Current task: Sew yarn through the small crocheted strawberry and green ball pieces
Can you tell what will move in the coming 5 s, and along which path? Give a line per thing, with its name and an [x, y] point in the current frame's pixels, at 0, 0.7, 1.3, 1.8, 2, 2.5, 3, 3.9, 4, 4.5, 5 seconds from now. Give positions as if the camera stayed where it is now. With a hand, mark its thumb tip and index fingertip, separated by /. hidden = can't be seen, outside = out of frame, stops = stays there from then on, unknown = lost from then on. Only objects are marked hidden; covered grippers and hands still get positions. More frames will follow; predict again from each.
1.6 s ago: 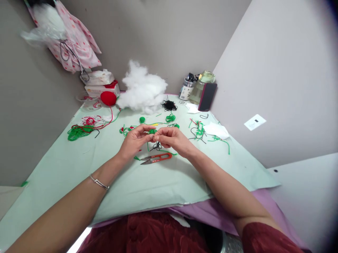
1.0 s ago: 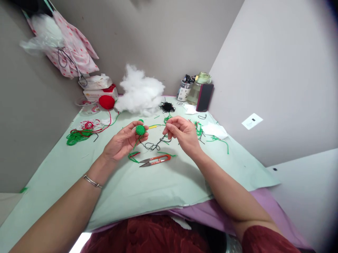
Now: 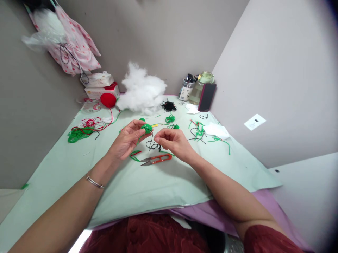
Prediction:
small green crocheted ball: [147, 129] [147, 129] [148, 130] [149, 130] [149, 130] [151, 132] [151, 133] [151, 139] [152, 140] [150, 134] [150, 137]
black yarn strand with needle: [154, 145] [155, 145] [154, 144] [155, 144] [155, 144] [154, 145] [152, 145] [183, 130] [179, 134] [155, 147] [167, 134]
left hand: [146, 130]/[144, 125] [145, 127]/[145, 125] [147, 130]/[145, 126] [148, 131]/[146, 127] [149, 130]/[145, 128] [152, 132]/[148, 129] [153, 135]/[153, 130] [155, 140]/[153, 139] [155, 140]/[154, 140] [153, 135]/[153, 134] [154, 140]/[154, 136]
right hand: [154, 139]/[157, 143] [161, 135]/[157, 137] [158, 138]/[157, 141] [160, 134]/[155, 137] [159, 134]/[157, 138] [156, 136]/[157, 137] [155, 135]/[158, 136] [214, 99]/[218, 109] [205, 102]/[207, 110] [159, 133]/[155, 135] [174, 122]/[174, 127]

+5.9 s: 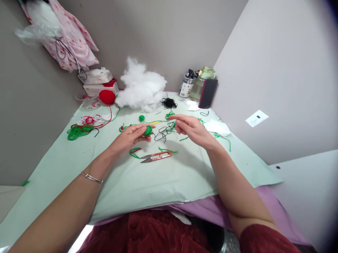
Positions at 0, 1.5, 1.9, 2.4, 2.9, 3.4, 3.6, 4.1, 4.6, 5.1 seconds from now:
small green crocheted ball: [148, 131] [150, 131] [156, 138] [153, 133] [152, 133] [153, 135] stops
left hand: [147, 128]/[154, 128] [149, 131]/[151, 127] [156, 138]/[155, 132] [152, 134]/[149, 131] [152, 134]/[149, 130] [154, 139]/[150, 130] stops
right hand: [175, 120]/[168, 122] [163, 130]/[161, 135] [158, 132]/[160, 135] [162, 128]/[163, 131] [162, 133]/[164, 138] [162, 136]/[163, 140] stops

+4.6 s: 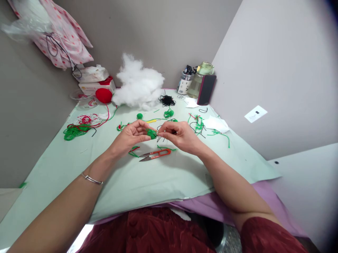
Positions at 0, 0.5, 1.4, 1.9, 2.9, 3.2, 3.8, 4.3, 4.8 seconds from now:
right hand: [159, 134]/[162, 139] [158, 134]/[162, 139] [157, 136]/[162, 141] [160, 130]/[158, 132] [165, 133]/[154, 135] [161, 133]/[155, 134] [164, 132]/[159, 136] stops

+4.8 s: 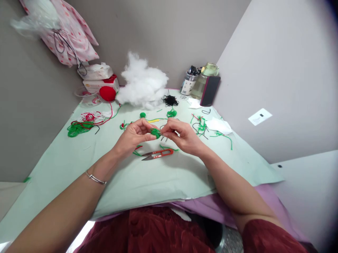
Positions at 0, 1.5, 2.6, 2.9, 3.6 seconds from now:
right hand: [164, 132]/[164, 137] [165, 129]/[164, 132] [161, 129]/[161, 130] [160, 129]/[159, 131] [159, 128]/[158, 132]

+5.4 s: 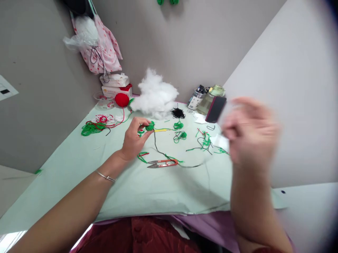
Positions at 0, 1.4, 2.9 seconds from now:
small green crocheted ball: [150, 126] [160, 136] [154, 132]
black yarn strand with needle: [169, 157] [162, 150] [166, 152]
left hand: [152, 130]/[148, 126] [162, 139]/[157, 136] [159, 136]/[151, 126]
right hand: [236, 116]/[223, 112] [164, 152]/[167, 157] [164, 140]/[164, 139]

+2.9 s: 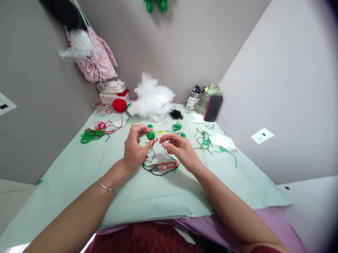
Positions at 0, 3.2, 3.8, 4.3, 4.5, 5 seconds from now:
small green crocheted ball: [151, 136] [146, 127] [154, 132] [157, 135] [158, 136] [160, 137]
black yarn strand with needle: [164, 155] hidden [178, 180] stops
left hand: [156, 139]/[147, 130] [146, 129]/[143, 123] [158, 137]/[154, 129] [158, 138]/[156, 132] [159, 139]/[157, 134] [162, 141]/[157, 134]

